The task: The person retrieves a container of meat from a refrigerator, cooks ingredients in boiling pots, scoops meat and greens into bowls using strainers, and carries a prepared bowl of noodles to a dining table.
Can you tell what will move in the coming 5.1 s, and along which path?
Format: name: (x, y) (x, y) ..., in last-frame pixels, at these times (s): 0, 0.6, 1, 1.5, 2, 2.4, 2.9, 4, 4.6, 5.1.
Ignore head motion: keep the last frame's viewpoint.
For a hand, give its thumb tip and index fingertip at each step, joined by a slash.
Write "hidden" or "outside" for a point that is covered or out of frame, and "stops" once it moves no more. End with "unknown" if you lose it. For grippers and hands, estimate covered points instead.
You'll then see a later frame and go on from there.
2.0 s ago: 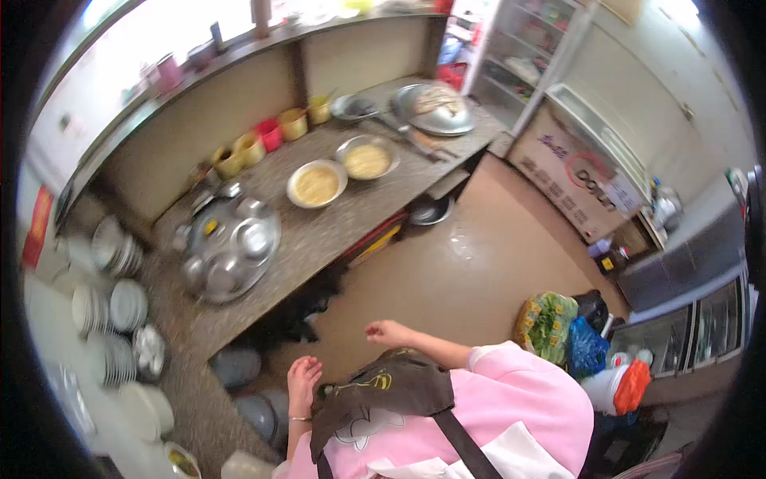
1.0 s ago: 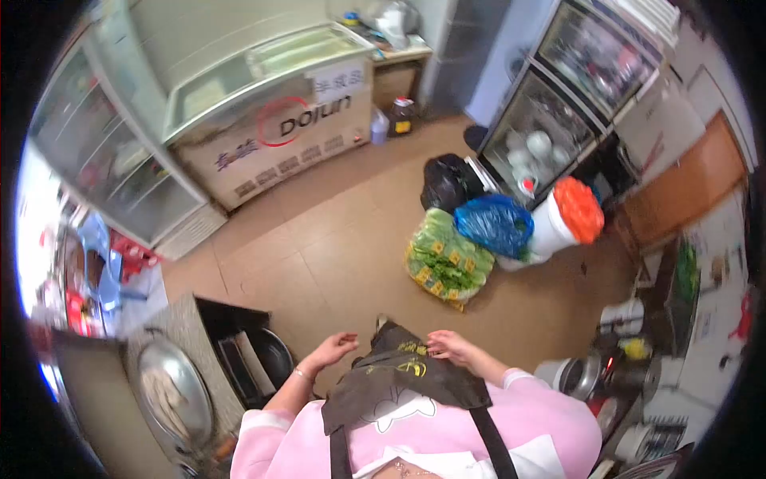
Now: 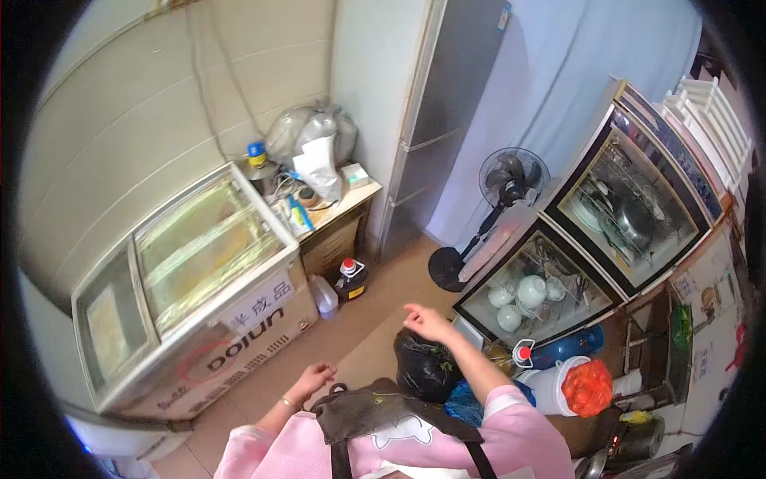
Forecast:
grey refrigerator door: (455, 66) (453, 47) (465, 43) (523, 86) (521, 83) (528, 78) (529, 72) (530, 72) (518, 76) (499, 59)
steel container of minced meat: hidden hidden hidden (414, 12) (414, 12) (414, 12) (418, 11) (445, 26) (453, 95) (442, 82)
left hand: (336, 369)/(337, 368) (374, 237)/(375, 241) (388, 170)/(388, 173) (448, 104)/(448, 107) (439, 92)/(438, 94) (449, 79)/(448, 82) outside/(421, 0) (450, 12)/(449, 13) (449, 65)/(446, 63) (455, 68)/(458, 65)
right hand: (407, 324)/(407, 308) (418, 113)/(418, 111) (456, 119)/(457, 121) (546, 145)/(548, 150) (559, 146)/(561, 151) (559, 148)/(562, 154) (558, 144)/(560, 151) (558, 142)/(559, 148) (547, 129)/(551, 134) (496, 79)/(504, 78)

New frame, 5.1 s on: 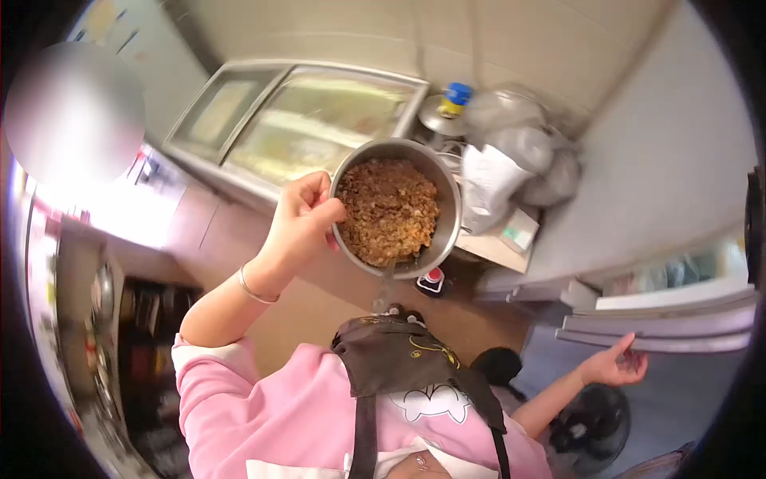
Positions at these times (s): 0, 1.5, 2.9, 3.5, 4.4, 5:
steel container of minced meat: (395, 208) (368, 380) (96, 426) (86, 419) (85, 410) (83, 404)
left hand: (343, 210)/(324, 212) (406, 422)/(421, 430) unknown
right hand: (634, 334)/(644, 353) (354, 346)/(349, 332) unknown

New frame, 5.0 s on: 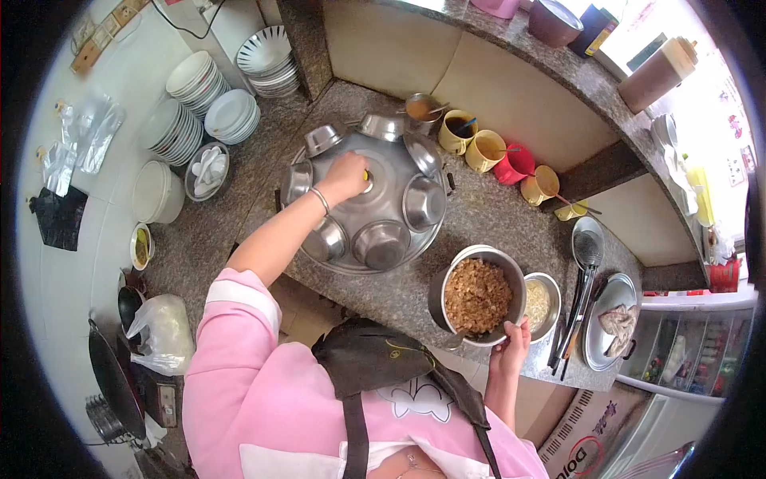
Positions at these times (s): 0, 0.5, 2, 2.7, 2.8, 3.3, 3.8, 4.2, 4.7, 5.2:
steel container of minced meat: (479, 296) (472, 274) (397, 369) (491, 457) (505, 466) outside (524, 477) outside (429, 450) (351, 321)
steel lid with yellow knob and small bowls: (364, 195) (306, 201) (233, 297) stops
left hand: (365, 185)/(365, 172) (288, 189)/(285, 172) (215, 294)/(211, 286) (404, 379)/(400, 375) (472, 421)/(475, 417) (541, 401)/(555, 391) (550, 403)/(550, 388) (492, 443)/(491, 434) (383, 441)/(393, 430) (314, 327)/(313, 315)
right hand: (508, 321)/(517, 324) (500, 299)/(509, 301) (422, 387)/(430, 392) (493, 473)/(494, 476) outside outside outside outside (450, 469)/(457, 467) (392, 330)/(399, 331)

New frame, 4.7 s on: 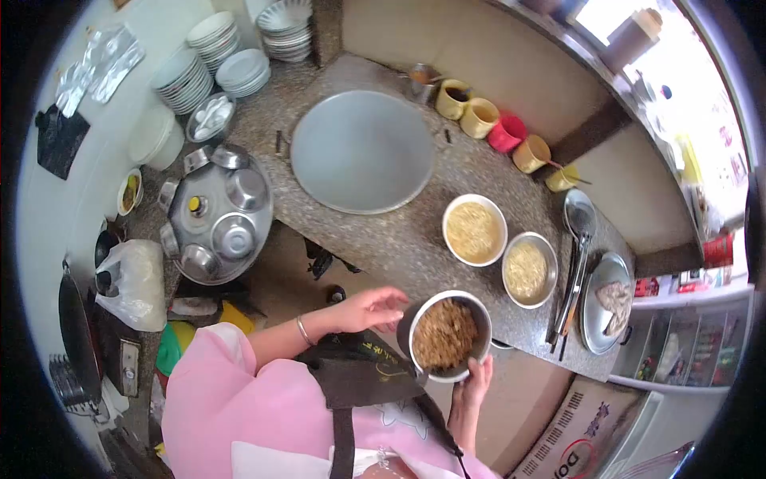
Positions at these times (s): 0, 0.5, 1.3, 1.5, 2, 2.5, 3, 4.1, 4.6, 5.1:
steel container of minced meat: (446, 335) (354, 166) (366, 135) (365, 139) (367, 140) (364, 139) (362, 139) (359, 136) (359, 137) (354, 132)
left hand: (398, 316)/(406, 304) (318, 177)/(317, 166) (348, 151)/(345, 151) (352, 152)/(347, 154) (362, 155)/(363, 157) (356, 147)/(357, 151) (358, 150)/(358, 155) (350, 144)/(342, 148) (352, 146)/(341, 148) (349, 140)/(340, 143)
right hand: (473, 357)/(479, 354) (401, 180)/(409, 181) (395, 134)/(402, 133) (392, 137)/(399, 135) (389, 134)/(395, 133) (391, 138)/(397, 137) (385, 136)/(392, 135) (384, 135)/(390, 138) (382, 134)/(388, 137) (378, 132)/(384, 134)

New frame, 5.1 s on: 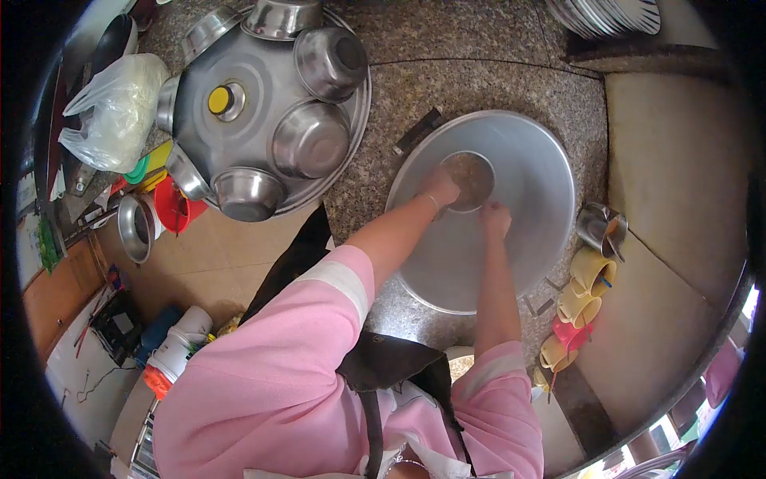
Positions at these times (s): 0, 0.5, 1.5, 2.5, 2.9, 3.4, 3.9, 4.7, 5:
steel lid with yellow knob and small bowls: (262, 110) (262, 110) (262, 110) (265, 112) (261, 119) (256, 116) (243, 119) (324, 150) (420, 195)
left hand: (451, 187)/(441, 173) (455, 185)/(440, 161) (205, 256)/(206, 227) (236, 119)/(241, 103) (227, 128)/(232, 108) (217, 130)/(220, 106) (197, 146)/(201, 114) (294, 210)/(310, 161) (434, 282)/(461, 254)
right hand: (486, 202)/(488, 206) (486, 203)/(489, 205) (428, 354)/(430, 336) (344, 379)/(348, 372) (347, 370)/(353, 363) (353, 357)/(357, 351) (354, 353)/(357, 348) (373, 364)/(376, 358) (385, 374)/(387, 368)

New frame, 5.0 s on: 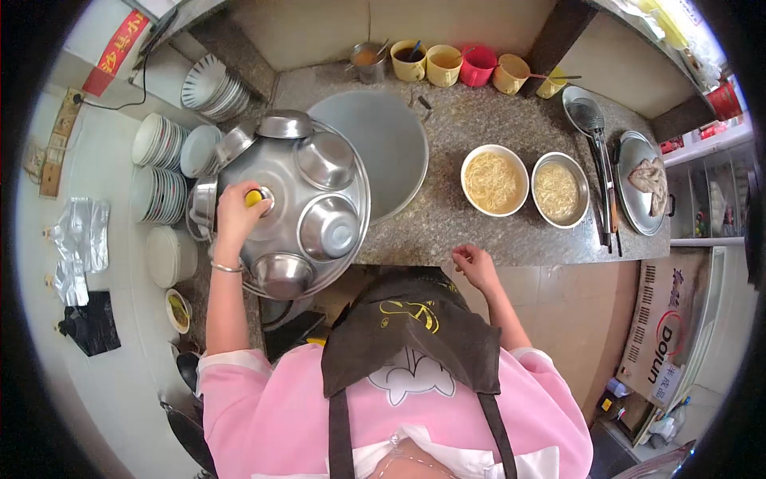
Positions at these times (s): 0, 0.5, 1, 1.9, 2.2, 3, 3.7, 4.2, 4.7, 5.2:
steel lid with yellow knob and small bowls: (281, 204) (344, 158) (356, 152) (357, 155) (357, 155) (357, 155) (357, 155) hidden hidden hidden
mesh strainer with wooden handle: (602, 156) (602, 156) (602, 156) (602, 156) (602, 156) (633, 153) (701, 258) (680, 246) (651, 189) (652, 208)
large plain steel pot lid: (642, 183) (642, 183) (642, 183) (642, 183) (642, 183) (642, 183) (667, 177) (612, 151) (559, 166) (561, 166)
beige cloth: (650, 182) (650, 182) (650, 182) (650, 182) (650, 182) (650, 182) (677, 179) (625, 154) (570, 167) (573, 168)
left hand: (266, 202)/(256, 190) (339, 148)/(330, 136) (357, 146)/(348, 135) (401, 232)/(402, 228) (397, 285)/(396, 284) (669, 186)/(666, 182) (689, 181)/(690, 166) (656, 157)/(655, 130) (603, 167)/(600, 140) (606, 167)/(602, 138)
right hand: (456, 256)/(457, 253) (478, 249)/(479, 248) (480, 252)/(481, 251) (478, 291)/(479, 291) (552, 269)/(549, 268) (653, 213)/(651, 212) (679, 289)/(678, 287) (678, 263)/(675, 262) (657, 207)/(657, 211) (663, 231)/(659, 230)

